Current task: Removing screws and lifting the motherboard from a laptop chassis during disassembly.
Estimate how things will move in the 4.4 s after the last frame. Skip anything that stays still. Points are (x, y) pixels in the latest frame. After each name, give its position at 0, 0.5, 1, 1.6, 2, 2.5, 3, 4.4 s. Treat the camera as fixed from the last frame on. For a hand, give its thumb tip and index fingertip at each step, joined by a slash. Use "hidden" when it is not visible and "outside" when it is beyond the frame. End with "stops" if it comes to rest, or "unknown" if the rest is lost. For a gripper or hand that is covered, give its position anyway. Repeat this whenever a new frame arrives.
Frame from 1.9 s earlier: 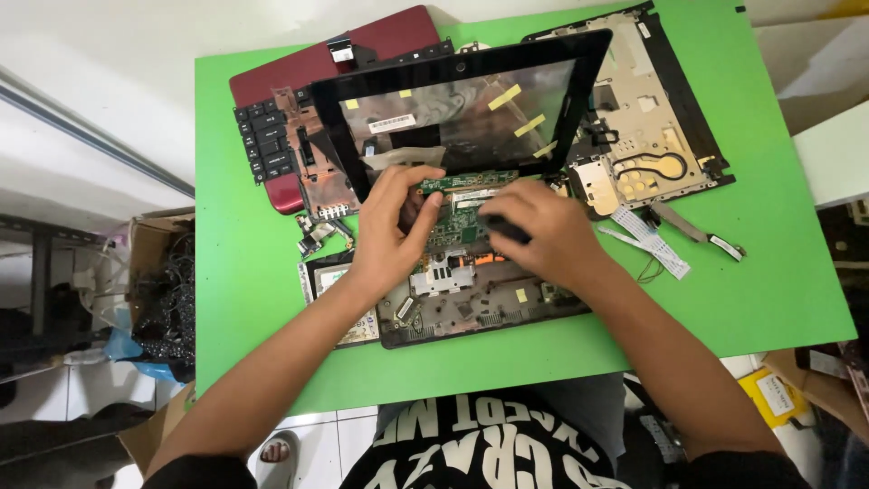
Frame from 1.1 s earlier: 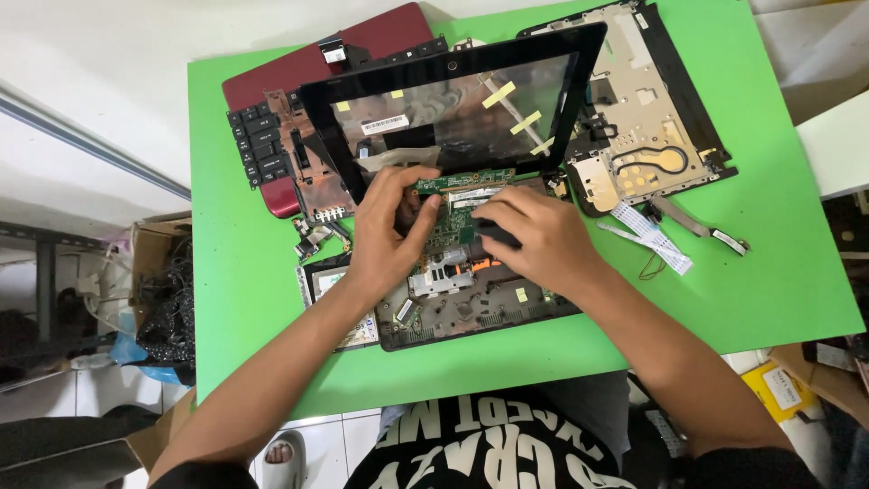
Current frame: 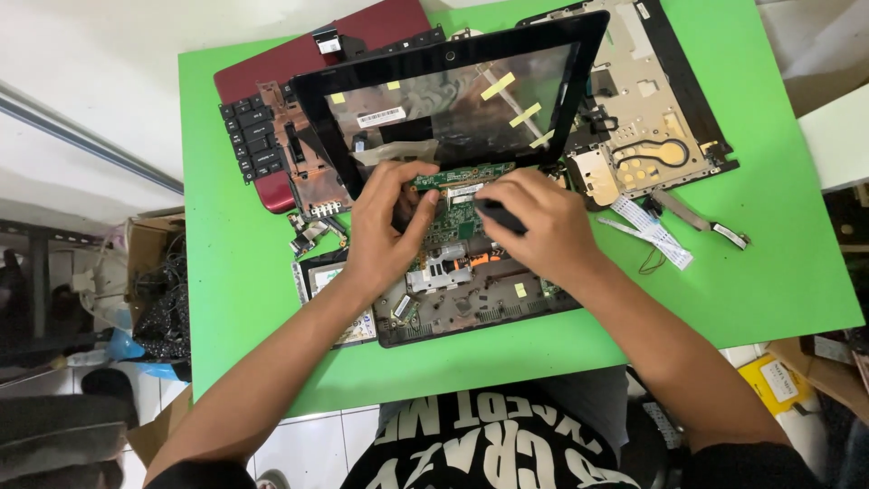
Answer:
small black brush: (501, 217) (487, 219) (478, 220) (529, 201) (533, 195) (535, 187) (537, 186) (560, 192)
left hand: (432, 191)/(436, 167) (433, 190)/(435, 167) (433, 189)/(436, 167) (431, 188)/(434, 167) (427, 189)/(433, 171) (423, 188)/(431, 169) (425, 189)/(430, 169) (432, 223)/(421, 222)
right hand: (485, 210)/(480, 196) (471, 214)/(467, 198) (463, 216)/(458, 200) (510, 195)/(513, 186) (514, 186)/(517, 178) (514, 179)/(518, 168) (517, 180)/(521, 170) (544, 186)/(547, 168)

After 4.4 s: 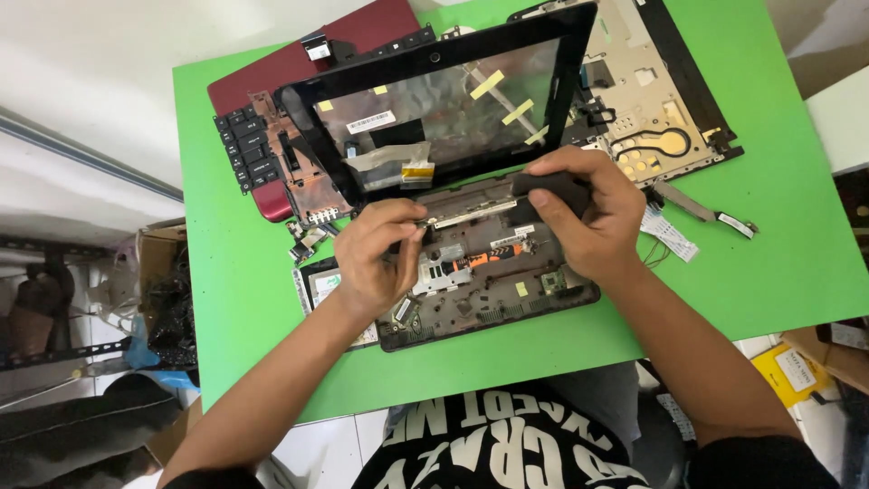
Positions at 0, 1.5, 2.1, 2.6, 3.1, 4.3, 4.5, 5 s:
green laptop motherboard: (464, 217) (451, 202) (459, 213) stops
small black brush: (554, 192) (538, 193) (519, 208) (504, 196) (507, 213) (504, 193) (515, 196) (520, 186)
left hand: (427, 228)/(415, 228) (468, 240)/(467, 244) (478, 249)/(463, 259) (477, 247)/(463, 258) (479, 250)/(469, 260) stops
right hand: (538, 186)/(540, 168) (512, 192)/(509, 182) (498, 212)/(496, 197) (488, 195)/(485, 179) (496, 224)/(488, 204) (488, 191)/(485, 176) (498, 195)/(494, 185) (501, 185)/(502, 174)

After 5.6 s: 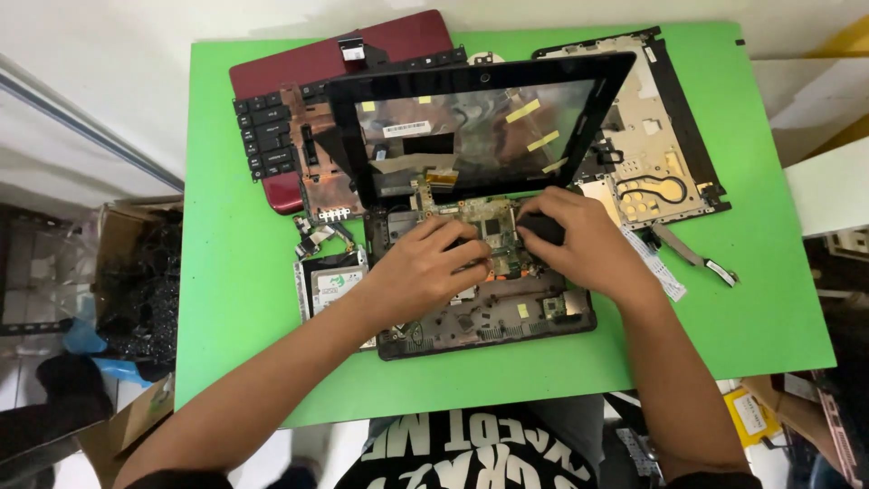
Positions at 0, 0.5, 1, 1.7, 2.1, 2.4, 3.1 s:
green laptop motherboard: (479, 230) (487, 242) (459, 245) (446, 251) (444, 245) (448, 244) (459, 264)
small black brush: (542, 228) (540, 230) (530, 233) (470, 231) (458, 235) (503, 249) hidden
left hand: (488, 269)/(479, 272) (498, 302)/(488, 231) (441, 254)/(439, 214) (439, 244)/(445, 216) (431, 247)/(446, 197) (432, 242)/(442, 201) (424, 265)/(442, 228)
right hand: (523, 231)/(520, 218) (522, 236)/(521, 218) (511, 234)/(513, 215) (463, 242)/(460, 221) (460, 243)/(454, 223) (499, 256)/(478, 238) (639, 161)/(701, 132)

